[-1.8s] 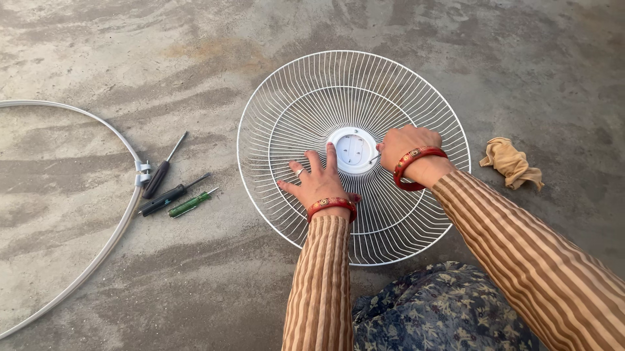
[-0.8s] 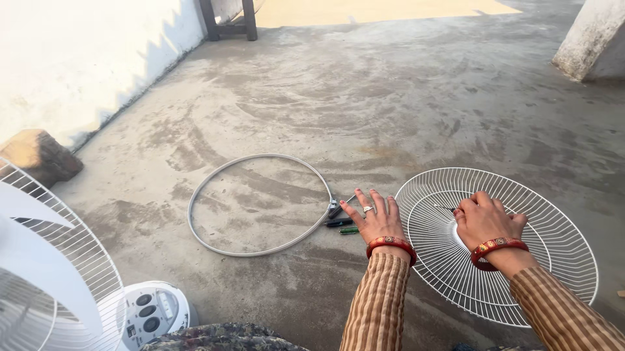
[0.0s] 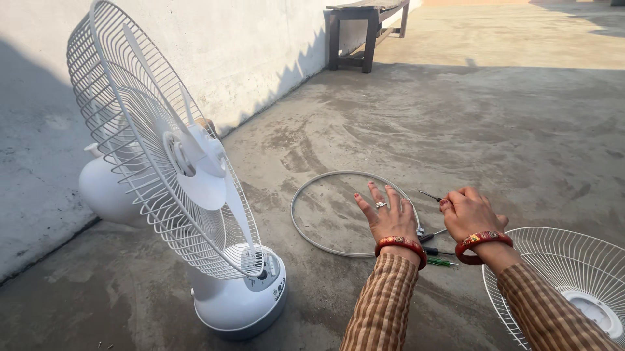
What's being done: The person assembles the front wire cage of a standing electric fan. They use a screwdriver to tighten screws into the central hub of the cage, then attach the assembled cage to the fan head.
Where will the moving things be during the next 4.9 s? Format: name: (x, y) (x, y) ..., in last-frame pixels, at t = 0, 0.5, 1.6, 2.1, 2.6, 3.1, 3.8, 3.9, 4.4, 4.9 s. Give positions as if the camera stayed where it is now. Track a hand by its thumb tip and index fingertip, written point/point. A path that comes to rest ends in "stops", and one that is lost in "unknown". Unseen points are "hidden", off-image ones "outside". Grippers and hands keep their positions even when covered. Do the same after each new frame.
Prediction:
small black-handled screwdriver: (436, 199) (390, 192) hidden hidden (215, 120) (221, 112) (331, 96) (337, 103) (314, 130) (256, 169)
white electric fan: (181, 190) (181, 190) (181, 190) (181, 190) (209, 170) (192, 183) (211, 189) (213, 188) stops
left hand: (400, 230)/(400, 197) (368, 223)/(364, 203) (221, 136)/(216, 78) (214, 110)/(181, 70) (139, 104)/(133, 115) (157, 144)/(184, 150) (266, 127)/(234, 130) (268, 126)/(239, 130) (187, 186)/(133, 183) (154, 185)/(136, 198)
right hand: (446, 203)/(445, 206) (398, 195)/(400, 200) (267, 158)/(275, 141) (218, 126)/(226, 111) (179, 140)/(216, 144) (187, 136)/(226, 123) (295, 117)/(335, 108) (295, 135)/(339, 115) (279, 143)/(307, 137) (240, 192)/(248, 173)

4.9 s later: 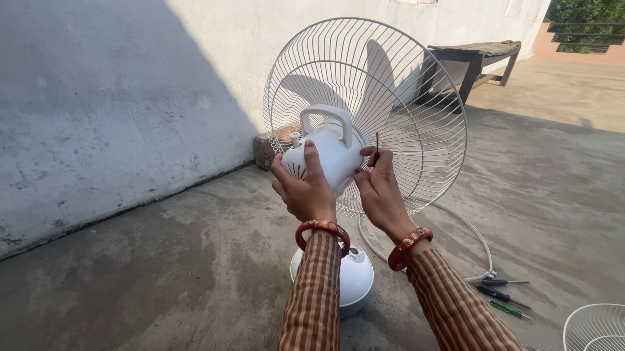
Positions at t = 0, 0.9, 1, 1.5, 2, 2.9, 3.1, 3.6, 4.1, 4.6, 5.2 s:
small black-handled screwdriver: (376, 154) (425, 155) (428, 155) (425, 168) (432, 166) (300, 231) (278, 229) (267, 257) (258, 271) (262, 270) (268, 268)
white electric fan: (330, 164) (360, 168) (361, 166) (365, 167) (378, 166) (379, 172) stops
left hand: (309, 145)/(282, 155) (311, 206)/(319, 199) (321, 199)/(332, 192) (345, 205)/(351, 189) (363, 210)/(354, 192) (285, 230)/(279, 225) (255, 238)/(249, 234) (229, 256)/(224, 254) (247, 268)/(240, 256) (257, 267)/(243, 253) (346, 245)/(333, 222)
right hand: (359, 169)/(368, 156) (406, 162)/(411, 162) (413, 157)/(407, 159) (380, 189)/(412, 167) (400, 192)/(411, 158) (290, 232)/(305, 236) (272, 231)/(280, 235) (265, 263)/(267, 261) (258, 276)/(267, 271) (259, 270)/(256, 257) (345, 247)/(340, 222)

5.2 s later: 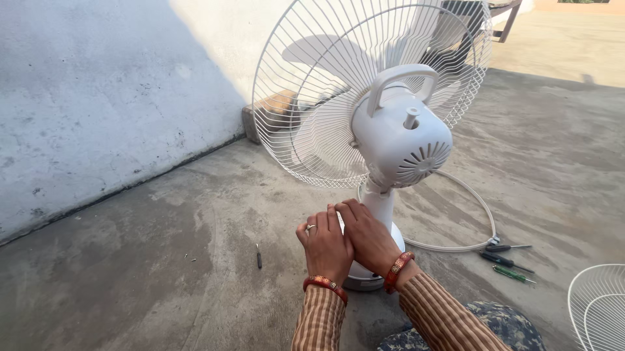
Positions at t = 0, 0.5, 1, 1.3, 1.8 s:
left hand: (344, 232)/(330, 207) (519, 233)/(508, 197) outside outside outside
right hand: (344, 234)/(338, 208) (519, 230)/(519, 200) outside outside outside

